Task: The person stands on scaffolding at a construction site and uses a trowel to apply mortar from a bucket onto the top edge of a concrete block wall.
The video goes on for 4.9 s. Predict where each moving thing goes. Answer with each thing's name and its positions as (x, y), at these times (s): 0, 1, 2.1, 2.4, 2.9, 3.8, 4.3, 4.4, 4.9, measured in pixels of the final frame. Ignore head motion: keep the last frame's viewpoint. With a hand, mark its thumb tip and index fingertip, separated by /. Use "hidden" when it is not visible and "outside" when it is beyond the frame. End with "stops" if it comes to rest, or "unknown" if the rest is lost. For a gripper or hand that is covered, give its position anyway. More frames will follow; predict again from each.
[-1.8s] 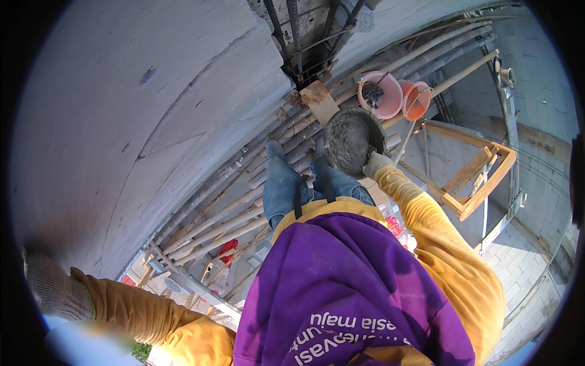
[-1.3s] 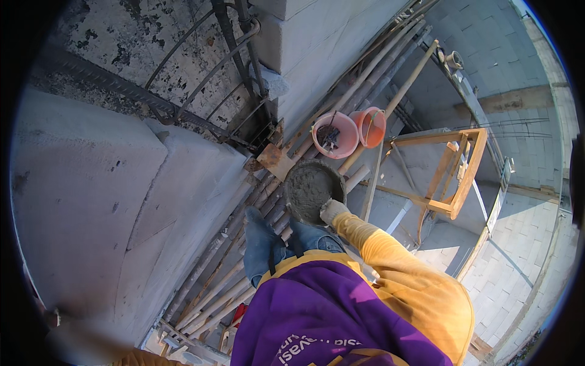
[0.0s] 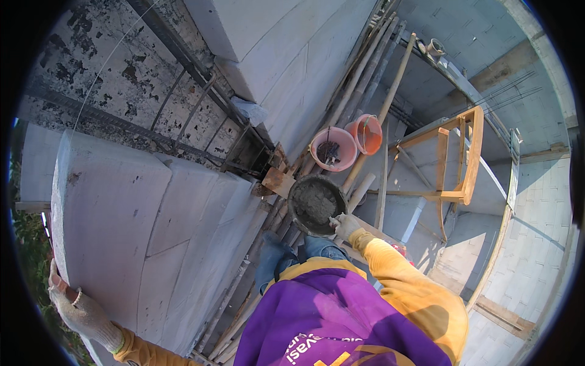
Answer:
steel trowel with wooden handle: (324, 210) (271, 161) (328, 195) (319, 189) (334, 204) (328, 209) (323, 208) stops
left hand: (60, 276)/(50, 260) (61, 277)/(54, 258) (61, 289)/(56, 268) (63, 293)/(58, 272) (63, 294)/(58, 272) (58, 290)/(53, 268) (56, 277)/(53, 254) (58, 276)/(54, 252) (55, 294)/(49, 264)
right hand: (334, 220)/(333, 223) (280, 165)/(285, 162) (342, 203)/(339, 197) (329, 197)/(330, 194) (345, 208)/(347, 205) (338, 217)/(338, 215) (329, 215)/(330, 213) (327, 217)/(329, 214) (329, 215)/(332, 218)

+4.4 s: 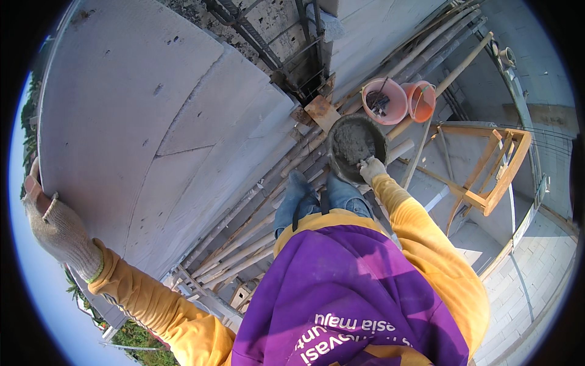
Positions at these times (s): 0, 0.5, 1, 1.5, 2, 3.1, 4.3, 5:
steel trowel with wooden handle: (356, 155) (358, 152) (367, 159) (321, 97) (320, 90) (364, 125) (366, 154) (354, 163)
left hand: (41, 186)/(43, 157) (30, 212)/(31, 173) (174, 230)/(176, 222) (239, 254)/(241, 260) (280, 255)/(283, 260) (229, 223)/(232, 225) (252, 251)/(257, 247) (249, 241)/(254, 238)
right hand: (359, 165)/(362, 163) (364, 164)/(365, 168) (375, 177)/(379, 178) (334, 104)/(337, 113) (335, 100)/(342, 106) (372, 136)/(373, 134) (374, 167)/(377, 165) (362, 165)/(365, 162)

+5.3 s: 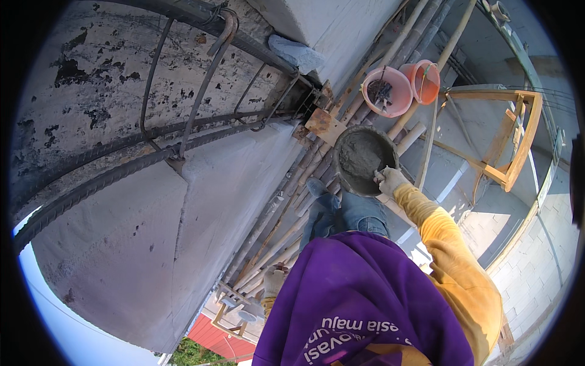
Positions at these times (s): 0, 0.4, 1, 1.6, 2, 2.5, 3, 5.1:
steel trowel with wooden handle: (369, 168) (371, 166) (371, 159) (316, 114) (375, 166) (353, 158) (370, 143) (364, 165)
left hand: (280, 268)/(284, 266) (264, 251)/(269, 252) (273, 256)/(276, 254) (294, 275)/(297, 272) (271, 253)/(274, 250) (281, 273)/(284, 271) (280, 257)/(284, 256) (284, 265)/(287, 262)
right hand: (381, 180)/(378, 181) (383, 185)/(381, 183) (388, 174)/(387, 178) (337, 133)/(334, 127) (398, 195)/(389, 181) (363, 166)/(363, 165) (379, 156)/(385, 148) (372, 170)/(373, 178)

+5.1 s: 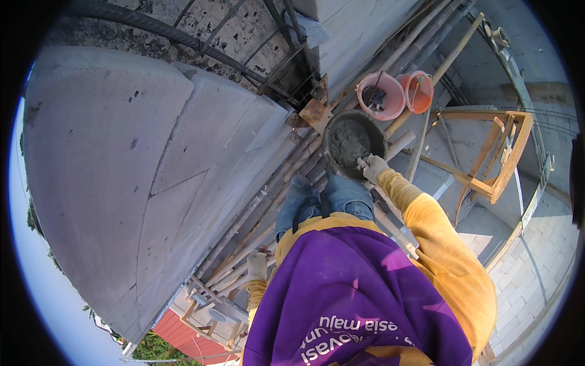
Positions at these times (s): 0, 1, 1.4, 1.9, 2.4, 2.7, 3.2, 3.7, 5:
black mortar bucket: (355, 145) (355, 145) (355, 145) (355, 145) (355, 145) (355, 145) (355, 145) (355, 145) (286, 180)
steel trowel with wooden handle: (354, 156) (352, 152) (357, 149) (363, 153) (313, 96) (317, 94) (364, 148) (385, 131) (253, 161)
left hand: (263, 252)/(267, 249) (262, 239)/(267, 240) (268, 247)/(273, 245) (263, 238)/(267, 237) (272, 252)/(277, 252) (283, 259)/(288, 260) (257, 225)/(261, 225) (268, 233)/(272, 232) (266, 216)/(286, 217)
right hand: (361, 161)/(362, 169) (362, 162)/(363, 160) (377, 158)/(375, 157) (389, 170)/(391, 168) (334, 103)/(341, 107) (328, 99)/(335, 103) (383, 179)/(376, 160) (377, 171)/(385, 152) (289, 194)/(292, 190)

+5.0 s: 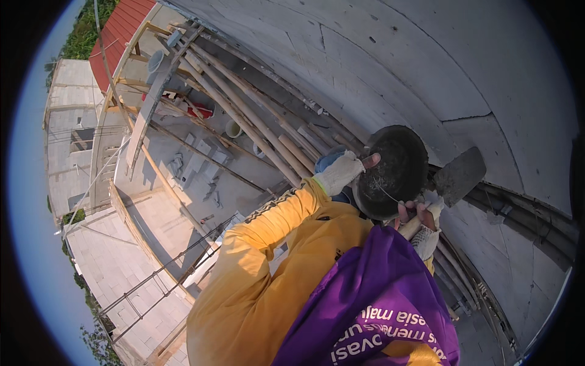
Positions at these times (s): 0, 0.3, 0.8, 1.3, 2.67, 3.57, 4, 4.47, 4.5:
black mortar bucket: (391, 172) (383, 169) (388, 176) (385, 182) (393, 182) (370, 178) (391, 177) (391, 182) (390, 183)
steel trowel with wooden handle: (453, 180) (439, 176) (417, 173) (403, 180) (405, 197) (436, 195) (428, 196) (407, 173) (406, 175)
left hand: (378, 163)/(362, 173) (362, 181)/(350, 172) (359, 180)/(358, 170) (365, 189)/(363, 177) (361, 179)/(368, 172) (340, 189)/(343, 177) (366, 183)/(368, 172) (371, 191)/(369, 178) (370, 192)/(369, 179)
right hand: (422, 204)/(420, 203) (402, 217)/(404, 215) (429, 216)/(432, 211) (406, 197)/(407, 192) (406, 233)/(409, 234) (440, 201)/(438, 210) (436, 233)/(439, 228) (412, 196)/(413, 191) (411, 199)/(411, 194)

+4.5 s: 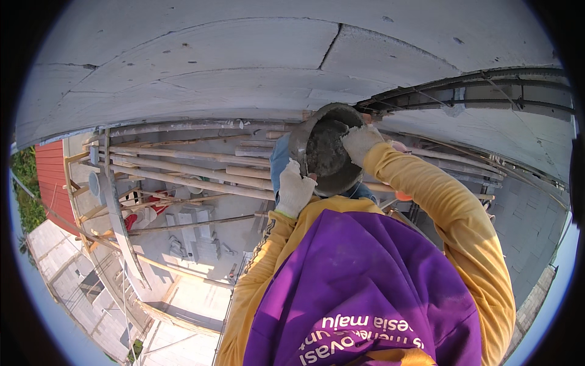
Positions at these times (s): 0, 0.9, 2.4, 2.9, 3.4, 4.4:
black mortar bucket: (328, 149) (316, 149) (300, 170) (323, 150) (327, 148) (327, 156)
steel trowel with wooden handle: (336, 132) (320, 157) (383, 115) (373, 146) (322, 138) (345, 159)
left hand: (312, 175)/(303, 164) (300, 180)/(289, 168) (282, 206)/(274, 192) (301, 176)/(295, 161) (303, 175)/(299, 159) (317, 182)/(309, 172)
right hand: (357, 150)/(355, 144) (345, 164)/(339, 162) (395, 112)/(392, 117) (403, 176)/(399, 174) (343, 162)/(343, 158) (363, 164)/(361, 159)

